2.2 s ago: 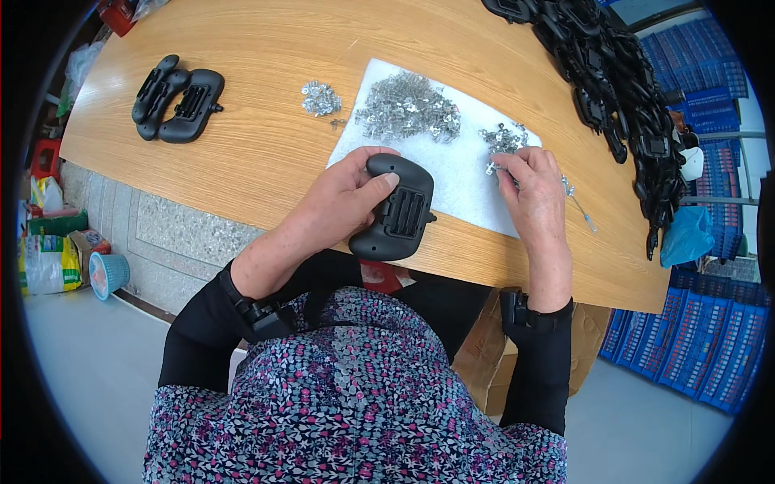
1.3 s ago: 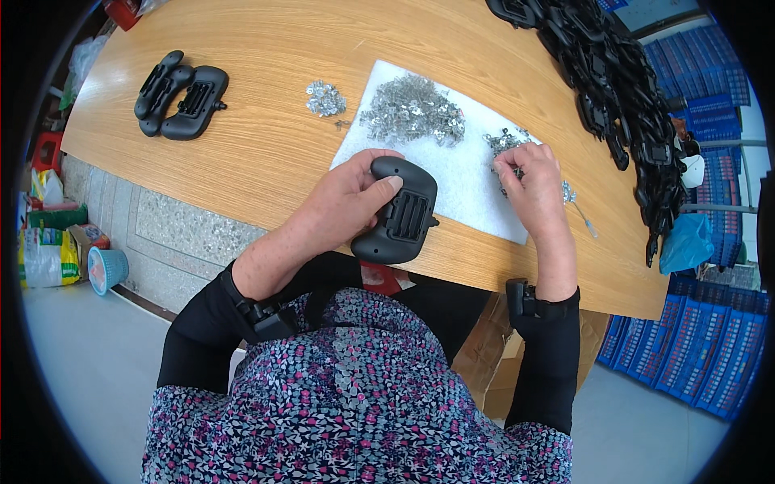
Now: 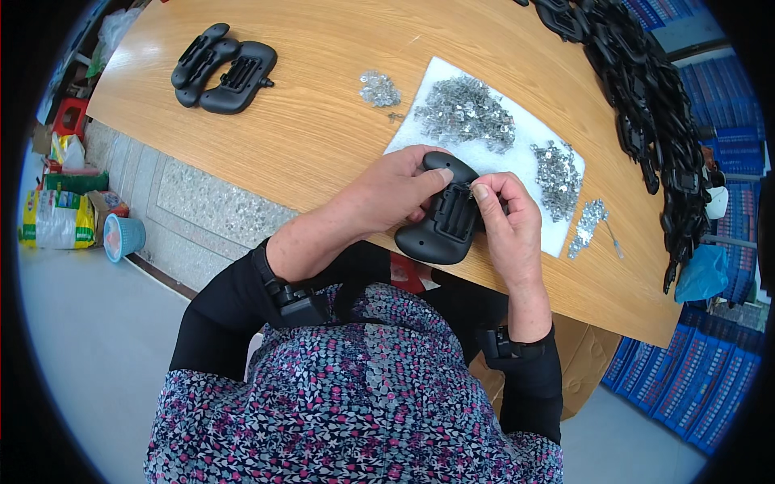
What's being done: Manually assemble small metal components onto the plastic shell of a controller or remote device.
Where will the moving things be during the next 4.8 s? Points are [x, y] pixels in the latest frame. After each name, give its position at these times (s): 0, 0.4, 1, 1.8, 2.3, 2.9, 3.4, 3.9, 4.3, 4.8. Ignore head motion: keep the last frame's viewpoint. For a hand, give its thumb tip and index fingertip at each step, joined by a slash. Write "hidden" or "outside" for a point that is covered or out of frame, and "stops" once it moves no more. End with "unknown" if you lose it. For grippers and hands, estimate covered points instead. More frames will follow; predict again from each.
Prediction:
black plastic controller shell: [448, 211] [448, 210] [449, 210] [448, 211] [448, 211] [452, 206] [474, 202] [475, 207] [471, 209] [477, 197]
left hand: [449, 172]/[458, 169] [448, 175]/[458, 170] [446, 177]/[456, 168] [448, 181]/[456, 171] [444, 181]/[454, 169] [446, 175]/[458, 166] [459, 161]/[468, 151] [455, 179]/[467, 142] [448, 188]/[465, 150] [451, 174]/[466, 154]
right hand: [479, 188]/[478, 192] [473, 194]/[476, 191] [478, 193]/[476, 191] [475, 197]/[476, 192] [478, 197]/[479, 190] [507, 202]/[517, 165] [494, 200]/[502, 167] [490, 210]/[506, 168] [475, 216]/[498, 168] [517, 200]/[501, 172]

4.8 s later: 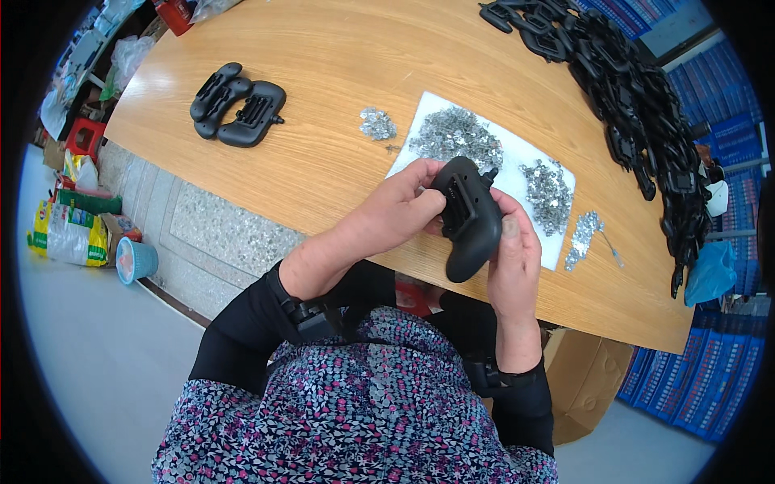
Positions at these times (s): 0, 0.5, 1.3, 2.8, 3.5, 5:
black plastic controller shell: [467, 215] [468, 209] [465, 210] [406, 180] [487, 190] [438, 243]
left hand: [443, 196]/[457, 178] [443, 190]/[441, 171] [438, 200]/[450, 169] [422, 158]/[457, 156] [443, 173]/[450, 164] [444, 230]/[457, 210]
right hand: [502, 214]/[488, 191] [480, 223]/[480, 196] [477, 225]/[480, 192] [471, 213]/[470, 197] [544, 210]/[522, 192] [505, 219]/[490, 204]

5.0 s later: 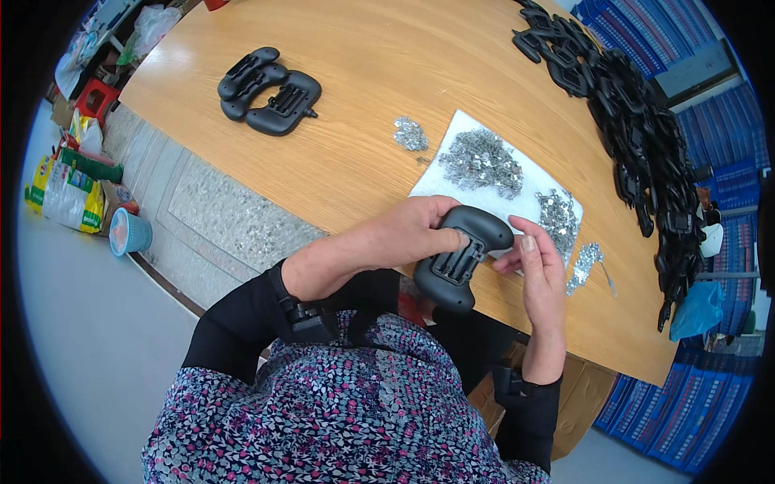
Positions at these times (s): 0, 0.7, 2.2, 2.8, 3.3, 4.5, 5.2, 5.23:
black plastic controller shell: [458, 257] [427, 247] [434, 243] [440, 237] stops
small metal battery contact: hidden [478, 175] [459, 207] [462, 223] [457, 214] hidden hidden hidden
left hand: [466, 244]/[478, 227] [434, 224]/[446, 203] [450, 212]/[449, 217] [442, 206]/[452, 196] [440, 209]/[450, 191] [446, 207]/[467, 205] [443, 207]/[477, 202] [443, 210]/[476, 206]
right hand: [521, 240]/[508, 225] [490, 189]/[486, 175] [473, 217]/[475, 207] [469, 229]/[474, 227] [470, 234]/[465, 221] [498, 211]/[482, 198] [463, 216]/[456, 215] [465, 216]/[457, 218]

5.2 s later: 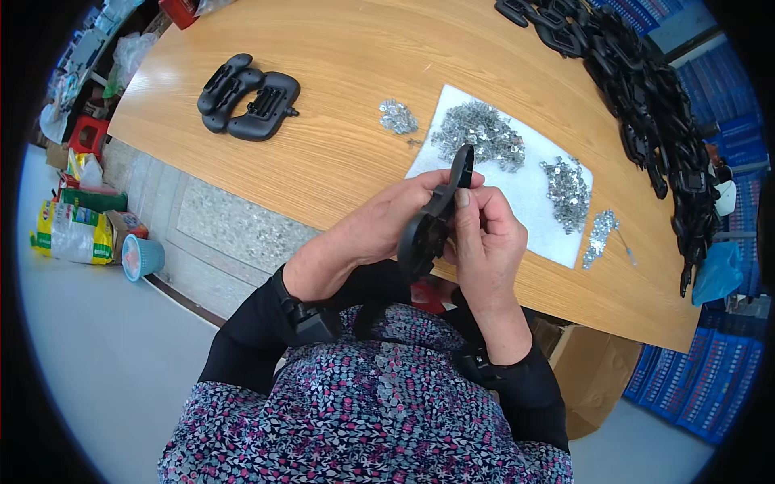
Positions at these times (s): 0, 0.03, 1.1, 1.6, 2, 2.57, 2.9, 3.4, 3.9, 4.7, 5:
black plastic controller shell: [436, 218] [436, 218] [482, 272] [480, 229] [446, 222] [459, 220] [463, 222] [469, 218] [490, 191] [473, 207] [477, 185]
left hand: [438, 191]/[476, 181] [438, 194]/[476, 185] [501, 249]/[506, 228] [474, 177]/[476, 188] [449, 185]/[453, 174] [458, 177]/[466, 178] [457, 178]/[475, 174] [440, 169]/[460, 174] [443, 190]/[457, 174] [446, 163]/[461, 154] [426, 145]/[456, 147]
right hand: [461, 198]/[454, 198] [463, 198]/[455, 201] [507, 269]/[499, 245] [558, 247]/[553, 235] [594, 263]/[597, 255] [559, 244]/[562, 233] [519, 222]/[525, 198] [500, 213]/[497, 195] [527, 197]/[525, 184] [524, 196]/[511, 190] [528, 193]/[515, 185]

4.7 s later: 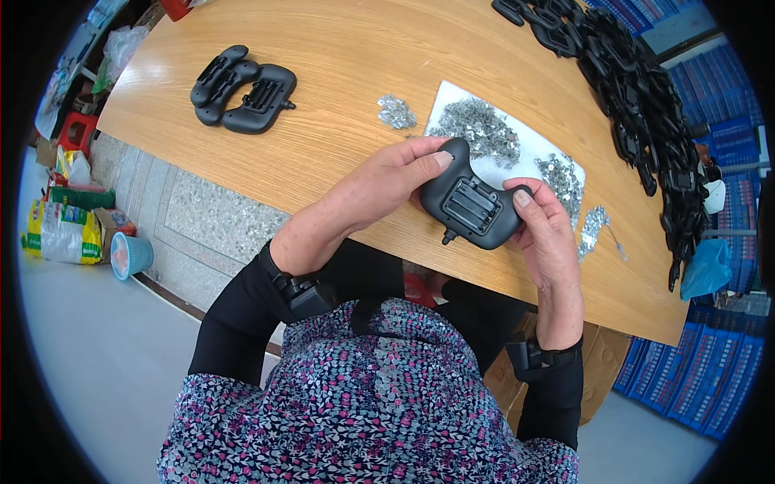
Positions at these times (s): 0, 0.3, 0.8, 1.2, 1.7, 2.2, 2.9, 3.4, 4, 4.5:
black plastic controller shell: [471, 203] [476, 181] [464, 169] [463, 171] [419, 203] [421, 204] [421, 196] [419, 206] stops
small metal contact plate: hidden hidden hidden hidden hidden hidden [416, 128] [422, 154] [434, 170] [430, 174]
left hand: [446, 159]/[459, 150] [426, 141]/[454, 144] [432, 167]/[455, 149] [428, 158]/[453, 146] [410, 183]/[421, 151] [416, 188]/[428, 175] [419, 166]/[430, 170] [419, 169]/[429, 180] [409, 170]/[421, 149] [409, 173]/[420, 152]
right hand: [521, 193]/[509, 186] [526, 190]/[513, 182] [513, 196]/[504, 188] [504, 201]/[497, 196] [498, 175]/[496, 174] [417, 96]/[412, 94] [425, 130]/[426, 125] [445, 157]/[440, 152] [447, 178]/[448, 176] [442, 181]/[445, 181]

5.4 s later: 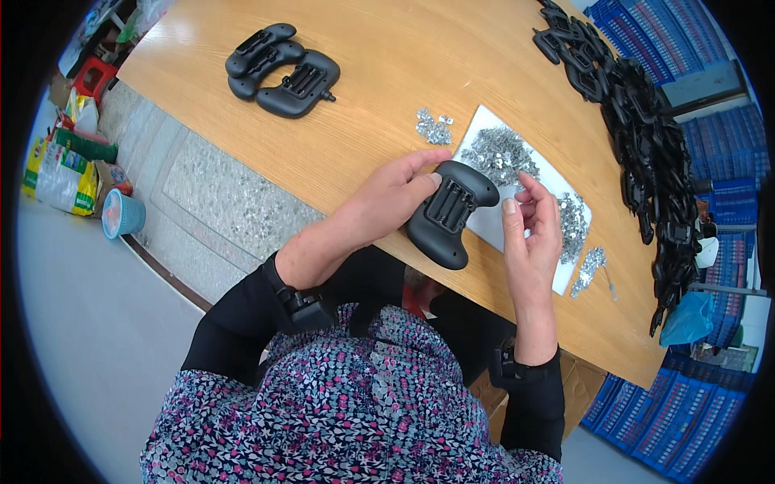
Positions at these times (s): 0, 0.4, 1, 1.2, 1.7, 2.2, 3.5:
black plastic controller shell: [447, 211] [478, 217] [476, 228] [480, 225] [482, 227] [494, 213] [449, 196]
left hand: [435, 178]/[451, 160] [457, 189]/[469, 167] [466, 212]/[479, 175] [473, 211]/[483, 173] [467, 217]/[483, 177] [467, 182]/[487, 160] [463, 179]/[495, 193]
right hand: [508, 206]/[521, 177] [500, 211]/[508, 183] [481, 230]/[498, 197] [482, 229]/[501, 191] [480, 234]/[498, 200] [514, 213]/[516, 182] [500, 201]/[488, 193]

